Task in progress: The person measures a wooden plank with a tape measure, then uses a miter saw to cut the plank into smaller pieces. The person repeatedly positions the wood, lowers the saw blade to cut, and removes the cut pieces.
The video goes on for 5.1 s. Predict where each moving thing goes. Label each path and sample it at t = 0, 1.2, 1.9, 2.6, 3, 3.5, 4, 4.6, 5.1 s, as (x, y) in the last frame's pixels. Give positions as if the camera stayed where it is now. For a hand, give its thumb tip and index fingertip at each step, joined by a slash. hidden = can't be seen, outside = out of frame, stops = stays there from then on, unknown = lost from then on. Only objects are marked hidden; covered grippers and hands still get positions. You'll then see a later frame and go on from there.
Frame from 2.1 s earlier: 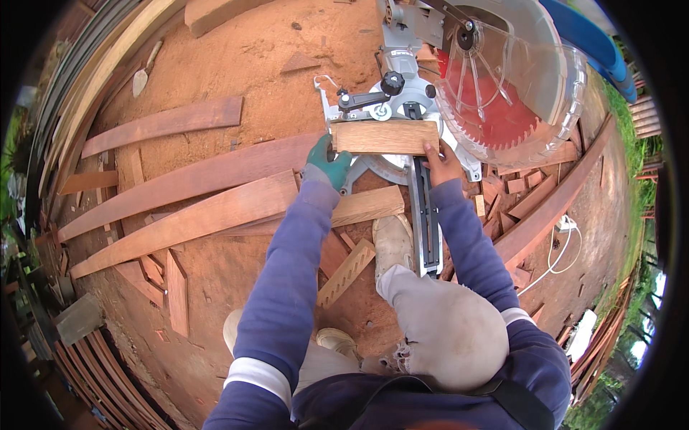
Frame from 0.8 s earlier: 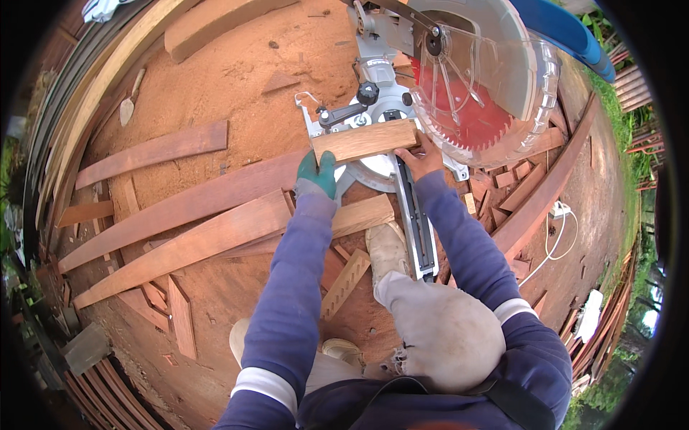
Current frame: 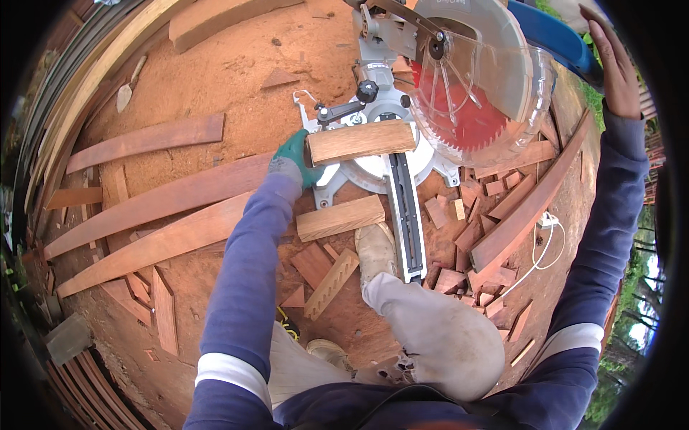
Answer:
miter saw head with red blade and blue handle: (481, 81) (433, 117) (431, 66) (431, 66) (434, 82) (437, 100) (429, 124) stops

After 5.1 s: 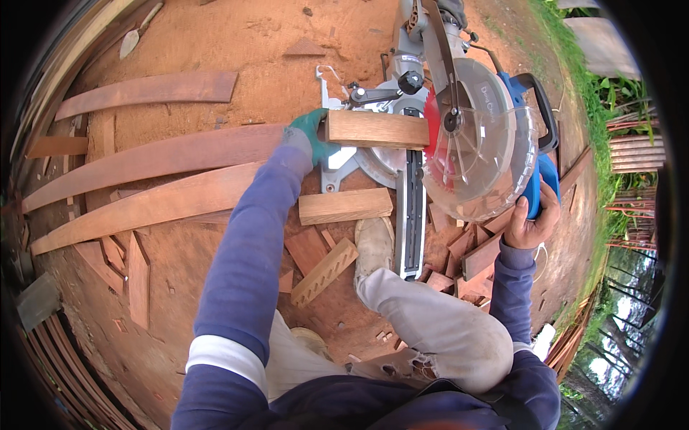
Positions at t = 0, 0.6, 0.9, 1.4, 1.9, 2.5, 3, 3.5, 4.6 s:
smooth light wooden block: (378, 129) (364, 151) (304, 233) (283, 263) stops
miter saw head with red blade and blue handle: (481, 140) (498, 145) (500, 146) (504, 141) (505, 142) (502, 143) (501, 139) (495, 136) (486, 135)
saw hold-down clamp with black knob: (386, 91) (386, 91) (386, 91) (393, 88) (386, 106) stops
left hand: (338, 148)/(328, 113) (324, 168)/(313, 125) (263, 239)/(262, 194) (378, 108)/(375, 92) (367, 120)/(375, 109) (348, 143)/(338, 136) (389, 152)/(377, 153) (353, 138)/(331, 102) (357, 145)/(337, 106)
right hand: (523, 194)/(536, 189) (536, 188)/(549, 183) (539, 186)/(553, 182) (541, 183)/(556, 181) (542, 182)/(555, 181) (542, 182)/(555, 180) (540, 183)/(554, 181) (542, 178)/(548, 174) (544, 185)/(539, 183)

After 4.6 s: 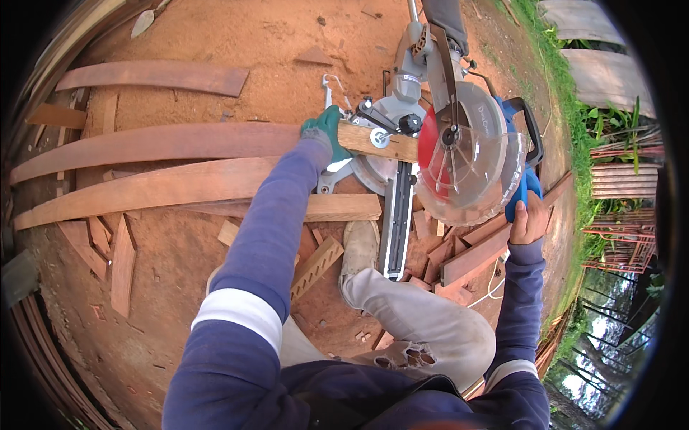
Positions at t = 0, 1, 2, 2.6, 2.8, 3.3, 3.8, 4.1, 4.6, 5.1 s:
smooth light wooden block: (233, 235) (233, 235) (233, 235) (233, 235) (233, 235) (233, 235) (233, 235) (233, 235) (264, 243) (237, 279)
rough knotty wooden block: (376, 142) (372, 141) (399, 146) (399, 146) (399, 146) (398, 177) (330, 209) (333, 209) (315, 242) (239, 267)
plain tan wooden block: (340, 207) (340, 207) (340, 207) (340, 207) (340, 207) (340, 207) (340, 207) (337, 215) (325, 241) (310, 239)
wooden block with diagonal slots: (317, 269) (317, 269) (317, 269) (317, 269) (317, 269) (317, 269) (323, 259) (273, 261) (259, 233) (231, 271)
miter saw head with red blade and blue handle: (474, 153) (452, 157) (495, 117) stops
saw hold-down clamp with black knob: (388, 121) (388, 121) (389, 121) (370, 86) stops
left hand: (353, 152)/(338, 114) (356, 153)/(342, 115) (372, 138)/(374, 105) (331, 92)/(312, 83) (334, 150)/(318, 125) (352, 201)/(338, 172) (321, 279)/(306, 253) (270, 265)/(260, 252) (262, 224)/(262, 230) (231, 254)/(230, 250)
right hand: (521, 199)/(518, 198) (480, 211)/(483, 197) (517, 209)/(523, 198) (362, 250)/(360, 248) (352, 246)/(348, 244) (358, 239)/(351, 234) (353, 222)/(344, 189) (351, 211)/(340, 190) (341, 248)/(330, 213) (293, 244)/(268, 198)

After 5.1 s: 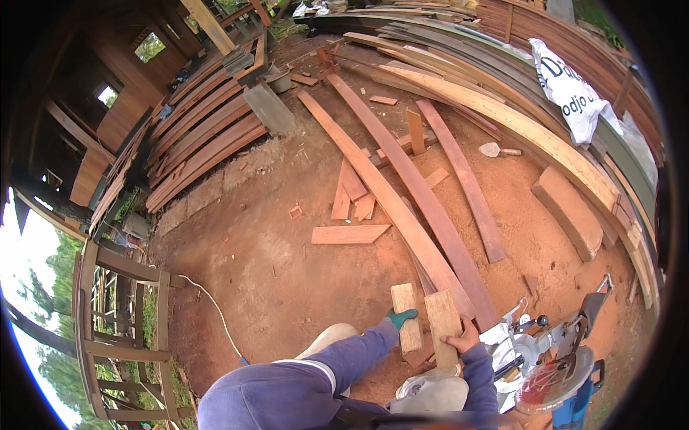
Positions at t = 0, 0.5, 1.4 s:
smooth light wooden block: (405, 320) (277, 349) (141, 211)
rough knotty wooden block: (444, 320) (220, 303) (103, 168)
plain tan wooden block: (446, 346) (357, 357) (173, 191)
wooden block with diagonal slots: (407, 315) (288, 328) (146, 212)
left hand: (415, 311)/(410, 308) (293, 305)/(325, 298) (143, 206)/(162, 207)
right hand: (443, 339)/(456, 315) (326, 351)/(365, 295) (151, 192)/(168, 180)

